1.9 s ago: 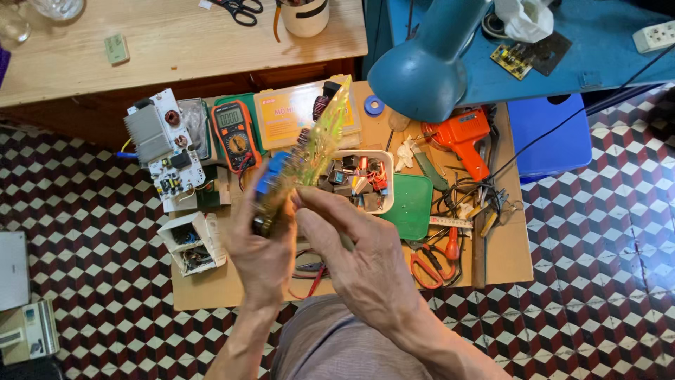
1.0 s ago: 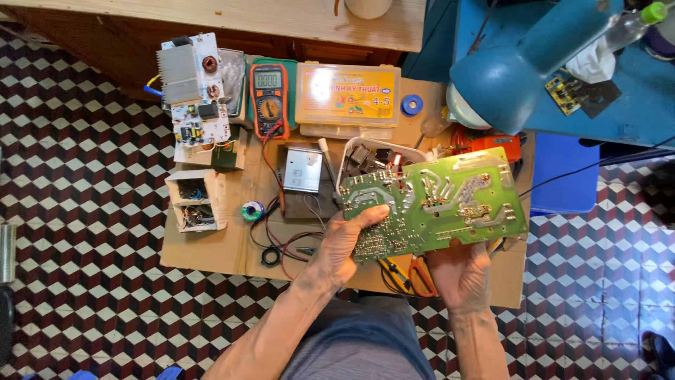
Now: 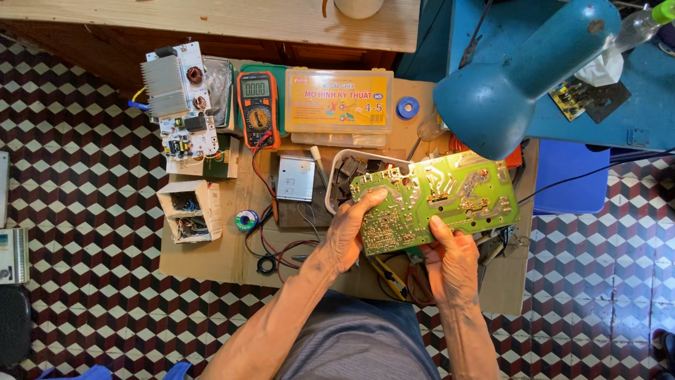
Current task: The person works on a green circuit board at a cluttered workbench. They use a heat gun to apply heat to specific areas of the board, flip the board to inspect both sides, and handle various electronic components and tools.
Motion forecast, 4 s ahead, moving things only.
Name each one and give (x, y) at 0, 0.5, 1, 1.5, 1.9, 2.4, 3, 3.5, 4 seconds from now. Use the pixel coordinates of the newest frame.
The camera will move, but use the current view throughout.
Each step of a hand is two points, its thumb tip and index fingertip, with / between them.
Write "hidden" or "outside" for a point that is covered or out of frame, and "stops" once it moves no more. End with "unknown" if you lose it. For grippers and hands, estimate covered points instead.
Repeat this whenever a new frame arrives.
green circuit board: (433, 203) (433, 205) (432, 206) (433, 208) (413, 204) (371, 223) (382, 229) (397, 244) (397, 250)
orange soldering gun: (508, 156) (508, 156) (508, 156) (508, 156) (508, 156) (486, 158) (556, 219) (597, 177) (575, 157)
left hand: (379, 195)/(388, 191) (389, 199)/(392, 191) (391, 199)/(396, 192) (390, 197)/(395, 194) (369, 194)/(373, 190) (333, 213)/(332, 203) (349, 215)/(346, 208) (360, 235)/(362, 230) (360, 258)/(363, 245)
right hand: (437, 223)/(436, 208) (435, 227)/(433, 213) (434, 228)/(433, 215) (433, 228)/(432, 216) (447, 248)/(433, 236) (466, 184)/(494, 177) (526, 237)/(520, 242) (552, 181)/(549, 178) (540, 161)/(532, 161)

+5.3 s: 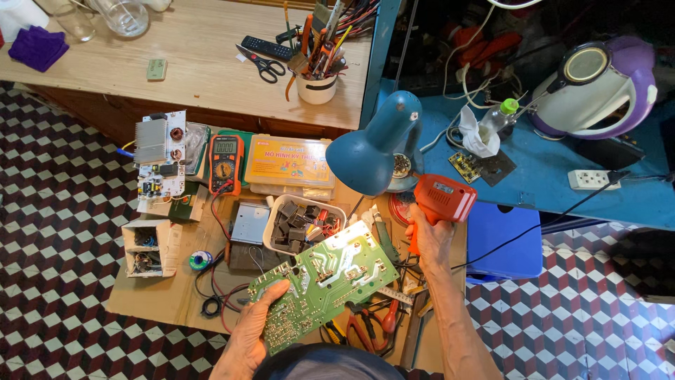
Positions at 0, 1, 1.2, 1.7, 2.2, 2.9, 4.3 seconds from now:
green circuit board: (323, 285) (350, 241) (352, 238) (353, 241) (355, 241) (352, 245) (359, 243)
orange soldering gun: (441, 203) (423, 273) (386, 274) (374, 271) (375, 272) (367, 270) (373, 269)
left hand: (283, 285)/(292, 284) (313, 240)/(321, 236) (315, 237)/(319, 226) (319, 237)/(323, 232) (321, 237)/(325, 231) (320, 239)/(325, 233) (327, 238)/(333, 235)
right hand: (413, 207)/(417, 210) (392, 281)/(393, 272) (361, 283)/(366, 274) (353, 283)/(356, 277) (355, 284)/(358, 279) (348, 283)/(350, 282) (354, 282)/(357, 281)

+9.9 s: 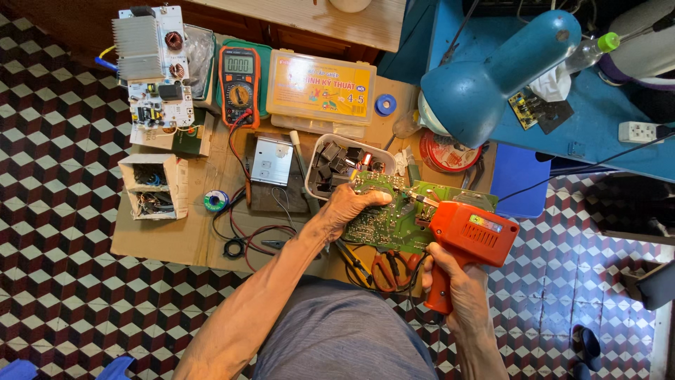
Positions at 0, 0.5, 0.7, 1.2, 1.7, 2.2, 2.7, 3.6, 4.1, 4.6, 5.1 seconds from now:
green circuit board: (422, 215) (426, 215) (431, 212) stops

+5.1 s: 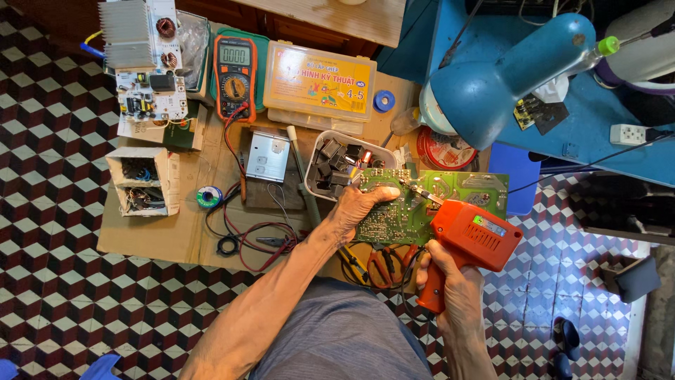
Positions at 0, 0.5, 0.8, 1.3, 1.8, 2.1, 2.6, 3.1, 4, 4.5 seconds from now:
green circuit board: (431, 208) (432, 207) (430, 208) (432, 203) (428, 202) (431, 204) (430, 204) (393, 183) (369, 184) (372, 181)
orange soldering gun: (471, 237) (472, 237) (480, 242) (498, 258) (477, 260) (470, 256) (471, 262) (442, 251) (429, 243) (427, 246)
left hand: (394, 193)/(395, 185) (393, 193)/(393, 184) (390, 193)/(394, 190) (391, 189)/(391, 192) (391, 190)/(391, 187) (390, 192)/(390, 189) (394, 194)/(395, 185) (351, 202)/(353, 196) (349, 210)/(341, 201) (349, 215)/(341, 204)
right hand: (435, 246)/(434, 242) (434, 246)/(433, 242) (440, 249)/(440, 243) (456, 260)/(451, 252) (438, 267)/(438, 259) (433, 265)/(430, 259) (432, 268)/(432, 260) (408, 264)/(406, 258) (399, 253)/(395, 250) (398, 258)/(395, 257)

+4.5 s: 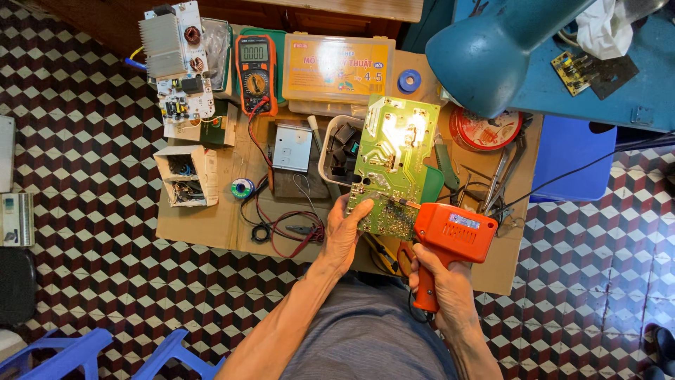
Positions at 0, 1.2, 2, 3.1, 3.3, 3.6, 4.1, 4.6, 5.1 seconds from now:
green circuit board: (393, 167) (415, 137) (396, 137) (398, 136) (395, 138) (396, 138) (399, 152) (398, 156) (395, 159)
orange soldering gun: (452, 236) (479, 223) (458, 216) (461, 212) (459, 209) (459, 209) (458, 199) stops
left hand: (367, 203)/(363, 192) (380, 179)/(377, 165) (368, 180)/(362, 168) (364, 178)/(361, 166) (362, 178)/(359, 166) (361, 179)/(357, 166) stops
right hand: (419, 249)/(418, 247) (441, 233)/(439, 230) (426, 229)/(423, 230) (428, 227)/(423, 230) stops

